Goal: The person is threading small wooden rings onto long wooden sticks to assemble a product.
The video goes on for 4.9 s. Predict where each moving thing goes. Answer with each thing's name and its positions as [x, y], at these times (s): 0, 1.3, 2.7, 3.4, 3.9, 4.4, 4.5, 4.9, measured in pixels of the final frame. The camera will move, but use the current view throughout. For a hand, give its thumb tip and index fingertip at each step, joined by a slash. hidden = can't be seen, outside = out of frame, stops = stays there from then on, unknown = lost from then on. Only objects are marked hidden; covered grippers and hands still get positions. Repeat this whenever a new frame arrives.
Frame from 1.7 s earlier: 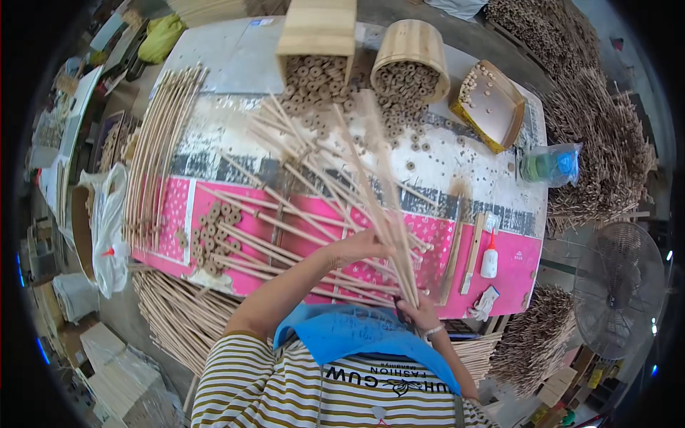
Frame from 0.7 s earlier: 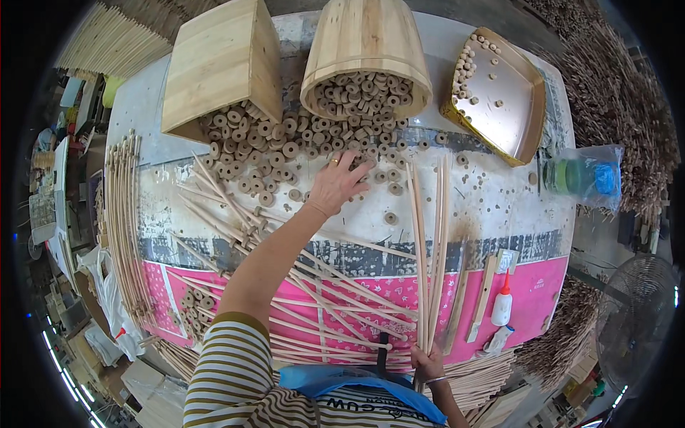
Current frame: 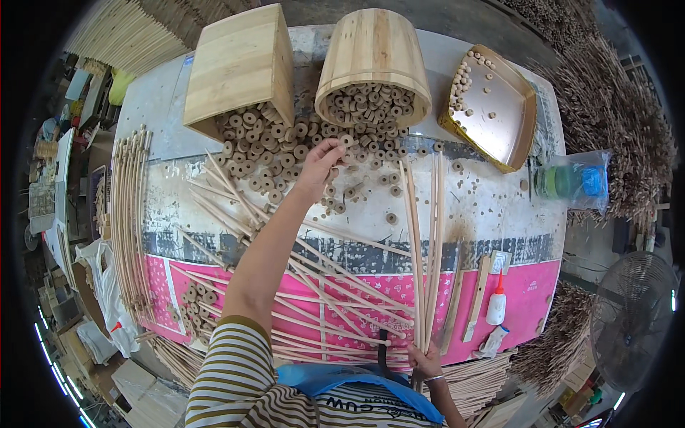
bundle of long wooden sticks: [425, 251] [286, 272] [215, 217] [291, 290] [298, 286] [258, 254] [259, 245] [297, 272]
handful of small wooden rings: [337, 155] [195, 287] [249, 292] [205, 277] [204, 277] [230, 292] [216, 283] [207, 275]
left hand: [342, 149]/[342, 149] [201, 287]/[195, 283] [242, 278]/[251, 275] [194, 266]/[198, 261] [194, 267]/[197, 263] [225, 284]/[227, 278] [208, 276]/[211, 265] [194, 268]/[198, 257]
right hand: [409, 347]/[411, 343] [353, 361]/[358, 346] [322, 286]/[309, 267] [357, 379]/[362, 377] [363, 378]/[365, 375] [329, 335]/[329, 321] [338, 324]/[339, 307] [356, 361]/[355, 350]

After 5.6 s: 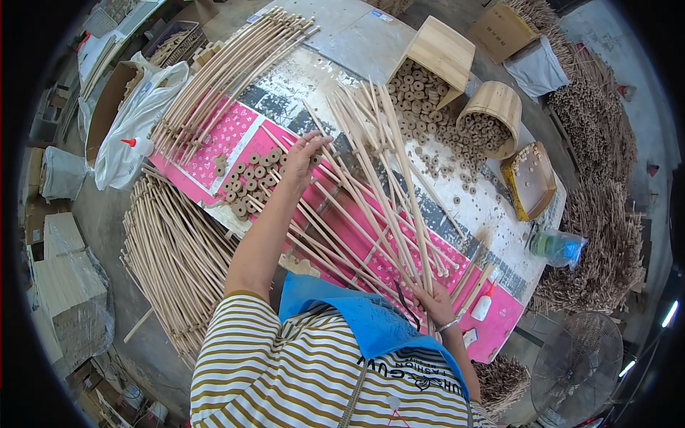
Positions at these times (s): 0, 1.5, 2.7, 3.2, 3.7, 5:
bundle of long wooden sticks: [396, 198] [394, 206] [399, 185] [395, 193] [371, 222] [364, 229]
handful of small wooden rings: [315, 156] [311, 158] [349, 170] [313, 160] [307, 154] hidden
left hand: [317, 137]/[319, 133] [311, 145]/[311, 136] [357, 159]/[359, 148] [309, 145]/[316, 140] [304, 141]/[311, 134] [303, 145]/[301, 131]
right hand: [416, 287]/[412, 286] [419, 294]/[417, 286] [407, 240]/[405, 232] [414, 260]/[410, 253] [413, 291]/[409, 281] [418, 287]/[415, 275]

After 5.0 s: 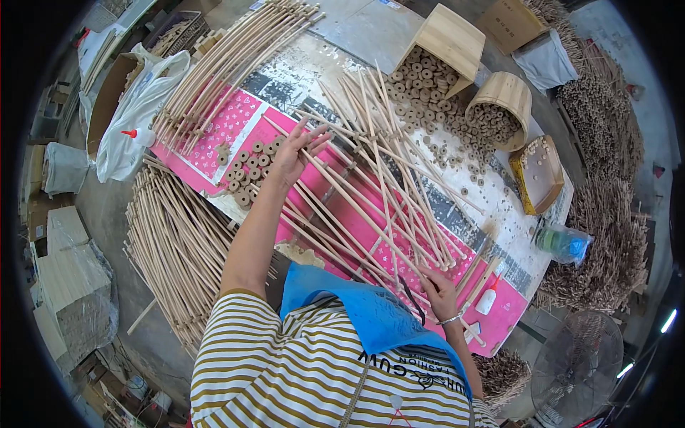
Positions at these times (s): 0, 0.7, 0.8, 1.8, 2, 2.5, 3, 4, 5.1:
bundle of long wooden sticks: [332, 235] [332, 235] [332, 235] [332, 235] [332, 235] [294, 236] [245, 246] [221, 220] [224, 227]
left hand: [308, 133]/[305, 119] [317, 143]/[296, 133] [318, 144]/[297, 135] [309, 227]/[314, 224] [308, 248]/[313, 247] [346, 238]/[345, 242] [331, 231]/[338, 219] [293, 191]/[303, 181] [294, 192]/[311, 183]
right hand: [423, 280]/[421, 267] [410, 278]/[406, 268] [408, 280]/[404, 270] [381, 234]/[378, 227] [383, 240]/[386, 231] [366, 271]/[375, 260] [355, 261]/[357, 256] [367, 270]/[362, 261] [359, 269]/[356, 265]

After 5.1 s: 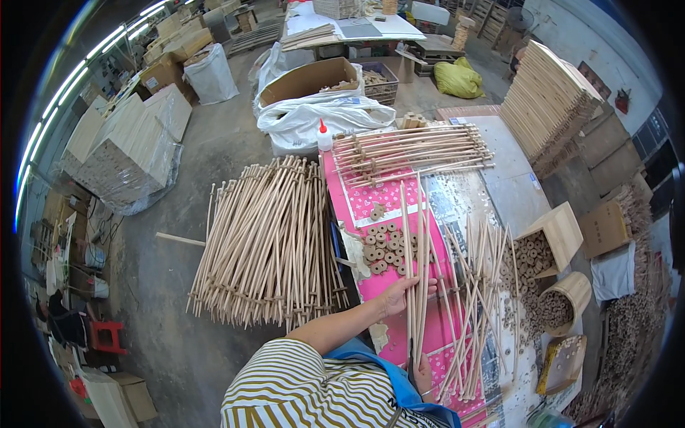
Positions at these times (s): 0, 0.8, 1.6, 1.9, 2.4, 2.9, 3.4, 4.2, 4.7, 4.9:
bundle of long wooden sticks: [417, 262] [533, 377] [525, 367] [524, 370] [526, 369] [537, 349] [532, 330] [519, 327] [537, 317] [561, 304]
handful of small wooden rings: hidden hidden hidden [504, 315] [500, 315] [510, 283] [483, 257] [461, 254] [461, 278] [466, 286]
left hand: [419, 276]/[432, 278] [490, 318]/[494, 314] [497, 305]/[505, 305] [499, 318]/[510, 315] [494, 316]/[504, 317] [514, 272]/[515, 281] [488, 248]/[493, 251] [471, 245]/[474, 250] [477, 273]/[476, 276] [481, 282]/[479, 284]
right hand: [411, 359]/[410, 356] outside/[426, 426] [432, 423]/[433, 420] [431, 423]/[433, 421] [434, 422]/[434, 420] [433, 421]/[433, 417] [426, 424]/[431, 417] [425, 426]/[431, 417] [442, 401]/[446, 395] [471, 368]/[474, 363]

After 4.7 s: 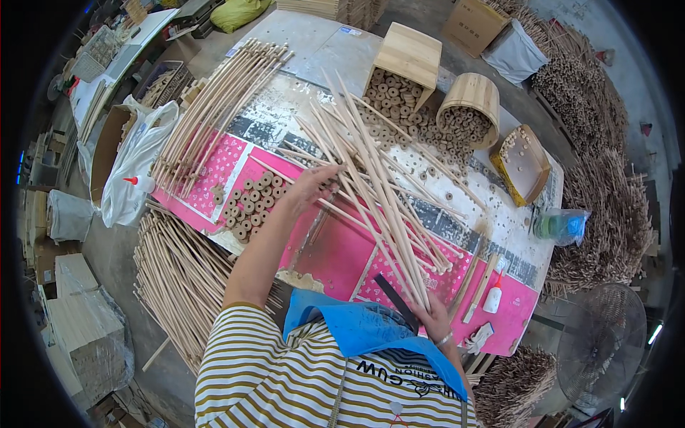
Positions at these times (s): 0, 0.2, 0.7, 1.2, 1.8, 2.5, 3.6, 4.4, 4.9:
bundle of long wooden sticks: [380, 203] [381, 177] [394, 178] [368, 220] [374, 215] [362, 157] [351, 211] [350, 209] [348, 219]
handful of small wooden rings: [326, 184] [337, 187] [302, 170] [281, 161] [295, 158] [316, 177] [268, 172] [264, 171] [256, 166]
left hand: [337, 168]/[342, 169] [347, 172]/[352, 173] [297, 156]/[307, 154] [272, 147]/[284, 145] [297, 143]/[304, 147] [319, 170]/[322, 166] [258, 158]/[268, 154] [256, 157]/[263, 154] [249, 153]/[260, 155]
right hand: [413, 305]/[415, 294] [411, 259]/[412, 250] [421, 277]/[422, 267] [420, 322]/[420, 313] [421, 314]/[420, 303] [418, 245]/[419, 239] [415, 293]/[413, 287] [418, 294]/[416, 289] [411, 300]/[409, 297]

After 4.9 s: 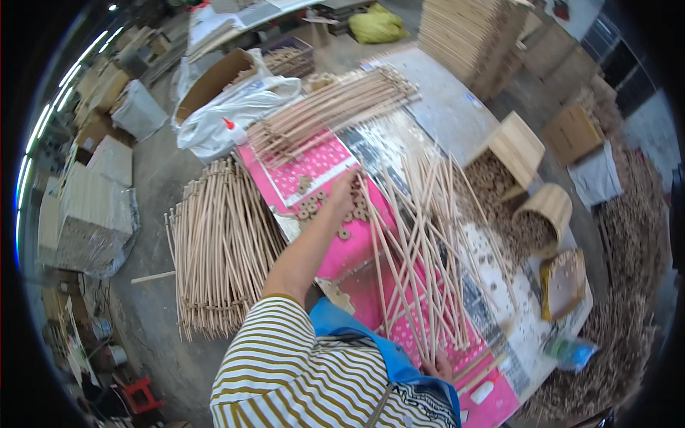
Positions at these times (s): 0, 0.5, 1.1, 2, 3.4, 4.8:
bundle of long wooden sticks: [409, 267] [409, 271] [451, 260] [413, 288] [485, 295] [412, 247]
handful of small wooden rings: [354, 182] [354, 189] [399, 230] [361, 196] hidden hidden
left hand: [354, 167]/[363, 174] [354, 172]/[363, 173] [408, 222]/[405, 214] [363, 183]/[365, 174] [476, 266]/[478, 259] [419, 257]/[420, 260]
right hand: [425, 360]/[423, 356] [424, 363]/[421, 360] [449, 336]/[451, 331] [430, 375]/[429, 372] [443, 362]/[444, 358] [423, 320]/[420, 318]

